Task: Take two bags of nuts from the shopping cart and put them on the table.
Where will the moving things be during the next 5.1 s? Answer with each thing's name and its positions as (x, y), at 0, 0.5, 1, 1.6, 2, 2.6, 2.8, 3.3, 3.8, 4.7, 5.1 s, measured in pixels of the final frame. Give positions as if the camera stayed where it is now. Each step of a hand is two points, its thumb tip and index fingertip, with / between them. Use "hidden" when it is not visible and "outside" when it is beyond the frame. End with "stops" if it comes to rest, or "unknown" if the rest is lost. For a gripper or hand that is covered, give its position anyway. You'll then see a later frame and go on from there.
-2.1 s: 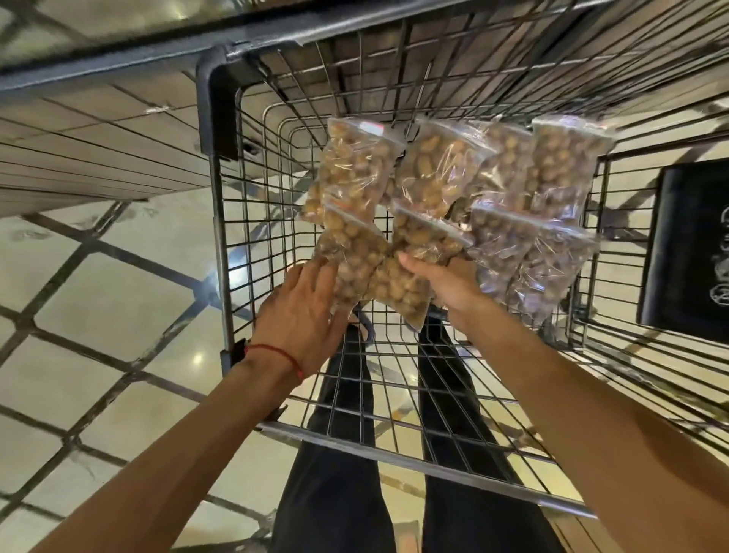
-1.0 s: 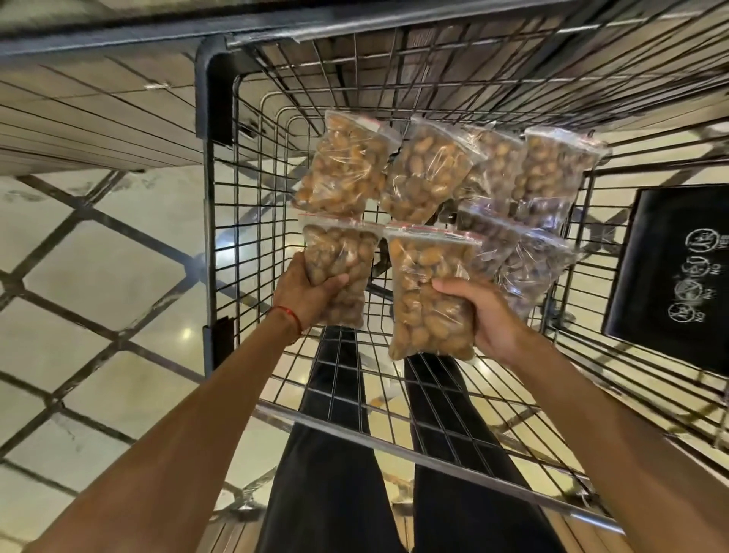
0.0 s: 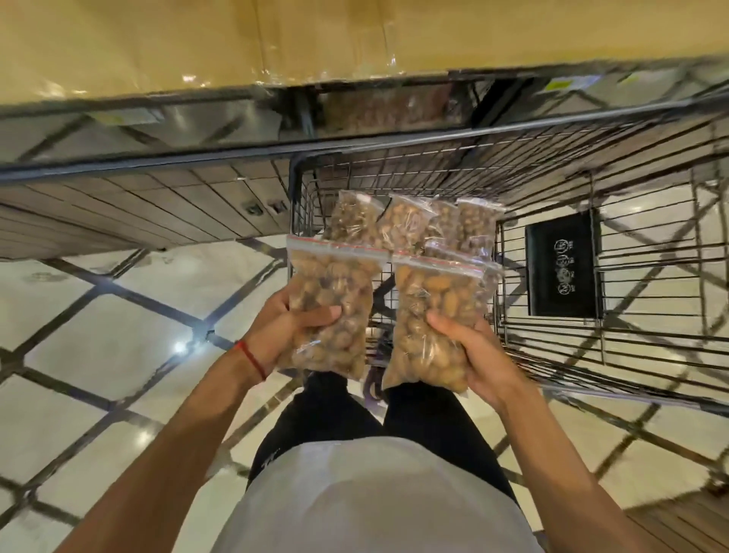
zip bag of pecans with red seal: (330, 308) (307, 433) outside outside outside outside outside outside outside outside outside
zip bag of pecans with red seal: (434, 324) (426, 408) (254, 507) outside outside outside outside outside outside outside outside
left hand: (344, 317)/(335, 290) (325, 456)/(301, 398) outside/(141, 505) outside outside outside outside outside outside outside outside
right hand: (428, 323)/(423, 302) (415, 401)/(405, 366) (243, 516)/(252, 431) outside outside outside outside outside outside outside outside

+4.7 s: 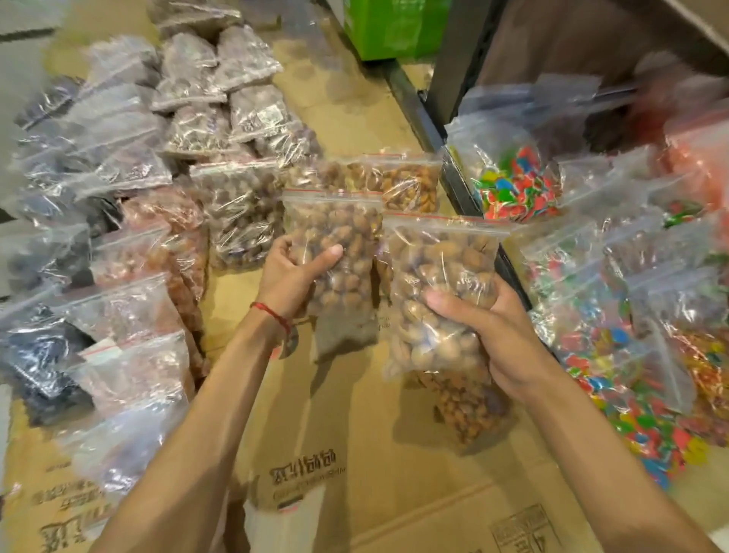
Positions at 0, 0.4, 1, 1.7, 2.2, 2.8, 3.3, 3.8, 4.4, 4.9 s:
zip bag of pecans with red seal: (333, 251) (329, 234) (327, 225) (321, 201) (321, 201) (321, 201) (321, 201) (321, 201) (321, 201) hidden
zip bag of pecans with red seal: (439, 296) (435, 298) (415, 311) (343, 265) (335, 280) (340, 278) (341, 273) (334, 283) stops
left hand: (342, 254)/(314, 253) (337, 227)/(316, 225) (318, 231)/(285, 211) (298, 341)/(281, 308) (311, 357)/(292, 323) (342, 358)/(320, 311) (330, 312)/(312, 291) (339, 353)/(317, 314) (551, 552)/(530, 482) outside
right hand: (426, 306)/(437, 266) (409, 300)/(429, 266) (394, 321)/(400, 290) (331, 272)/(346, 240) (326, 284)/(352, 245) (335, 281)/(350, 255) (337, 277)/(357, 253) (378, 316)/(383, 280) outside/(616, 495) outside

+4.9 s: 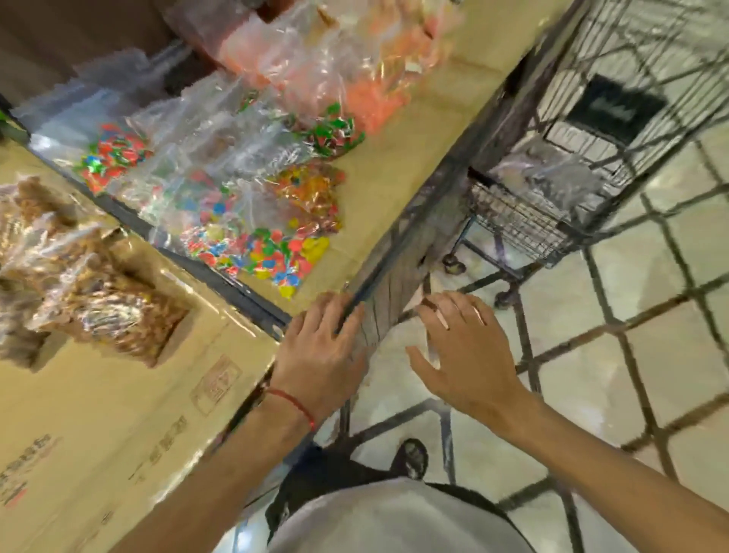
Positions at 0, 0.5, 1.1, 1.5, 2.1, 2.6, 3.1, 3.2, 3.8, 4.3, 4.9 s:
zip bag of pecans with white sticker: hidden (506, 178) (506, 178) (506, 178) (506, 178) (506, 178) (506, 178) (506, 178) (501, 187) (518, 198) (517, 201)
left hand: (362, 347)/(350, 313) (536, 287)/(530, 255) (645, 155)/(637, 133) (673, 140)/(647, 122) (632, 145)/(597, 137) (583, 142)/(552, 144) (525, 181)/(504, 191) (515, 184)/(494, 198) (501, 195)/(499, 197) (524, 199)/(514, 213) (524, 203)/(514, 211)
right hand: (414, 344)/(424, 310) (600, 281)/(623, 264) (695, 161)/(712, 153) (725, 139)/(724, 129) (660, 125)/(651, 116) (599, 125)/(585, 128) (546, 145)/(534, 142) (538, 152)/(532, 150) (525, 177)/(513, 170) (512, 185)/(506, 180) (506, 179)/(505, 180)

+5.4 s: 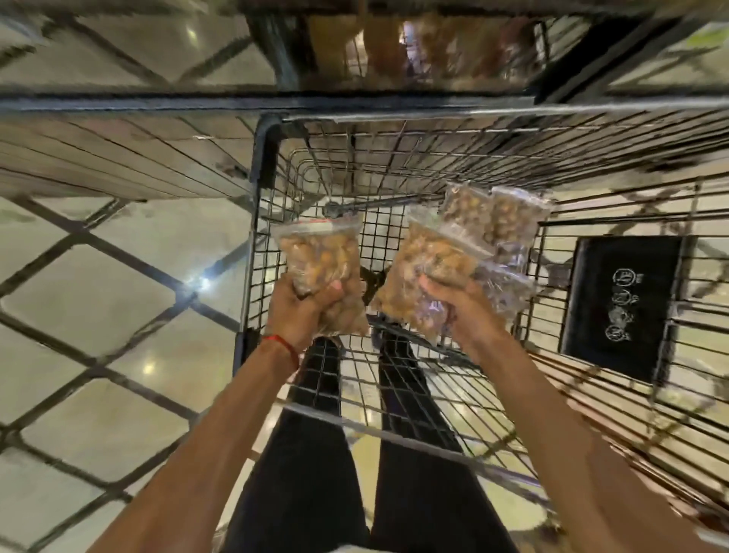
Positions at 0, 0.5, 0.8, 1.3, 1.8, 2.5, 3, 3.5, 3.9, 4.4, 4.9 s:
zip bag of pecans with white sticker: (325, 274) (277, 381) (201, 488) outside outside outside outside outside hidden hidden hidden
zip bag of pecans with clear seal: (429, 274) (434, 357) (430, 410) (354, 494) outside outside outside outside outside outside outside
left hand: (343, 291)/(331, 279) (280, 388)/(281, 368) (216, 507)/(228, 448) outside outside outside outside outside outside outside outside
right hand: (418, 284)/(418, 275) (435, 372)/(417, 357) (421, 474)/(396, 414) outside/(324, 512) outside outside outside outside unknown

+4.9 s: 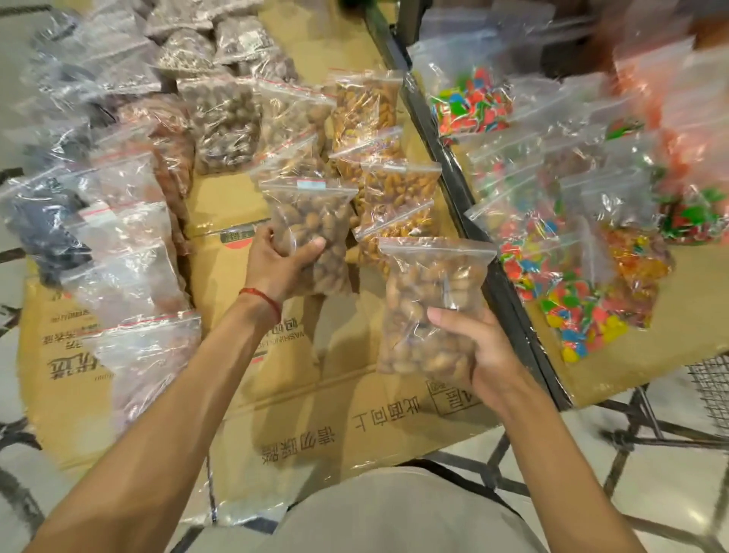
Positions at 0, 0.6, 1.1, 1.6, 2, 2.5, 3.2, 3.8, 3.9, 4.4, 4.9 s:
zip bag of pecans with clear seal: (431, 308) (413, 311) (409, 324) (356, 291) (331, 283) (334, 291) (330, 288) (330, 288) (330, 288) hidden hidden
left hand: (323, 247)/(297, 234) (333, 240)/(291, 220) (299, 272)/(277, 254) (291, 341)/(268, 316) (276, 352)/(247, 327) (293, 357)/(273, 329) (399, 391)/(393, 347) (654, 548)/(633, 488) outside/(690, 529) outside outside
right hand: (427, 317)/(420, 290) (403, 308)/(399, 285) (395, 334)/(389, 316) (345, 294)/(333, 287) (323, 290)/(338, 259) (355, 315)/(361, 278) (460, 406)/(481, 372) outside outside outside outside

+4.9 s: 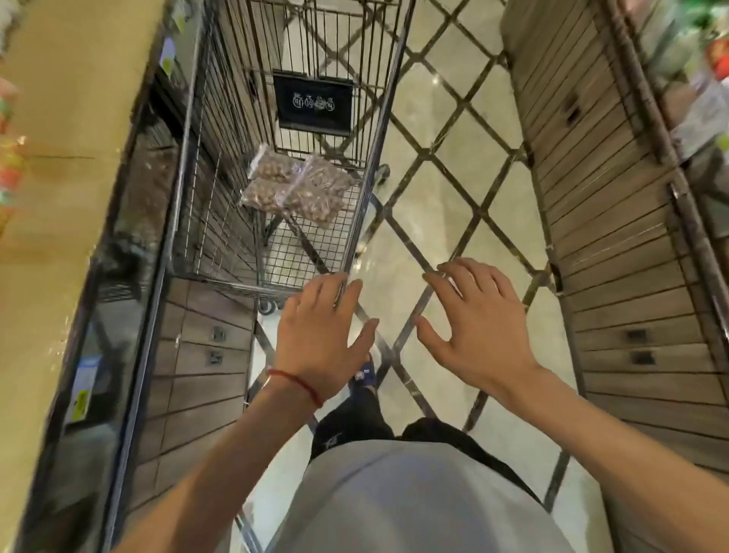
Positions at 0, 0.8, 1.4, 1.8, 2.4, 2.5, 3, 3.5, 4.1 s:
zip bag of round brown nuts: (319, 198) (319, 198) (319, 198) (319, 198) (319, 198) (319, 198) (330, 183) (339, 176) (335, 165)
left hand: (370, 320)/(353, 287) (375, 129)/(346, 123) (339, 110)/(312, 121) (301, 121)/(275, 131) (304, 169)/(288, 183) (307, 173)/(292, 185) (313, 183)/(299, 196) (309, 197)/(299, 214) (323, 192)/(315, 212)
right hand: (420, 311)/(436, 277) (400, 101)/(395, 85) (354, 76)/(344, 67) (309, 96)/(304, 89) (323, 164)/(327, 164) (329, 170)/(331, 169) (318, 179)/(325, 179) (326, 173)/(332, 170) (327, 160)/(329, 159)

